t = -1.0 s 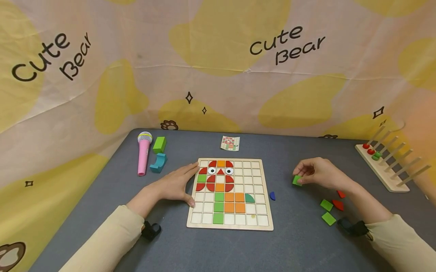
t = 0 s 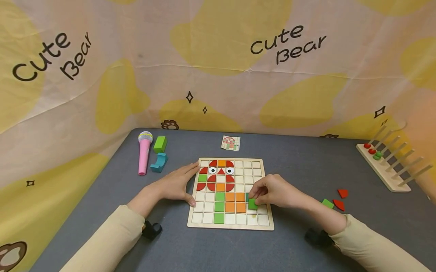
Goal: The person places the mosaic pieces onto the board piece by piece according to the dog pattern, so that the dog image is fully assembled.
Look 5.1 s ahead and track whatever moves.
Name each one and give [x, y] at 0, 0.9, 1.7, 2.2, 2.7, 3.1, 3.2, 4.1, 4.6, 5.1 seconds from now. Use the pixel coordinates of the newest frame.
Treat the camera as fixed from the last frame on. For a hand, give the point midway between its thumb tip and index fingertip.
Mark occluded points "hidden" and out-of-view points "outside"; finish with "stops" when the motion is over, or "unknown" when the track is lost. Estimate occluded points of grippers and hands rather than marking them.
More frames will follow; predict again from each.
green square tile: [328, 203] [328, 203] [328, 203] [328, 203] [327, 204] [324, 199] [322, 198] [279, 197] [258, 209] [253, 217]
right hand: [251, 203] [249, 206] [294, 189] [326, 202] [326, 206] [324, 199] [321, 197] [275, 197] [257, 208] [252, 216]

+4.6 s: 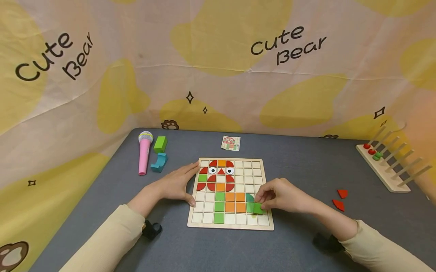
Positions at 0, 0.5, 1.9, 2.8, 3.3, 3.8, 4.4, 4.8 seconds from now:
green square tile: [258, 209] [253, 217] stops
red quarter-circle tile: [343, 193] [343, 193] [343, 193] [343, 193] [342, 193] [329, 178] [282, 158] [259, 156]
right hand: [257, 208] [251, 216] [279, 186] [341, 191] [341, 193] [325, 177] [276, 159] [252, 155]

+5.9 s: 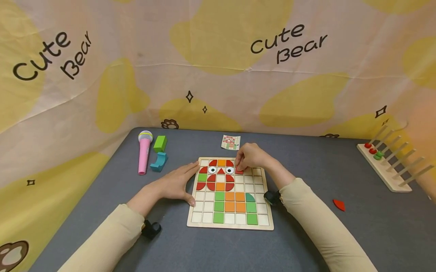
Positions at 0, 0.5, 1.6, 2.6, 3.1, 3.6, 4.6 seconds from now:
green square tile: [330, 219] [330, 219] [330, 219] [329, 219] [326, 215] [296, 195] [247, 177]
right hand: [235, 168] [234, 169] [304, 190] [329, 219] [325, 214] [292, 196] [245, 173]

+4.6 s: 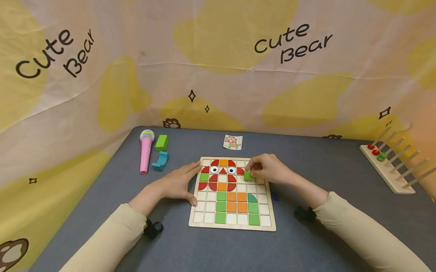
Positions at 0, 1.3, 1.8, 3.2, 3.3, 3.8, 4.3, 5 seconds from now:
red leaf-shaped tile: [342, 205] [342, 205] hidden [340, 204] [340, 205] [333, 200] [297, 185] [254, 177]
right hand: [247, 174] [238, 177] [258, 171] [339, 205] [339, 205] [329, 198] [291, 184] [251, 174]

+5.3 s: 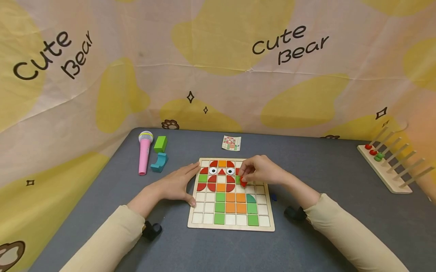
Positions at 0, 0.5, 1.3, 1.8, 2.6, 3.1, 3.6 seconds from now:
right hand: [239, 180] [236, 185] [236, 186] [253, 182] [273, 200] [272, 196] unknown

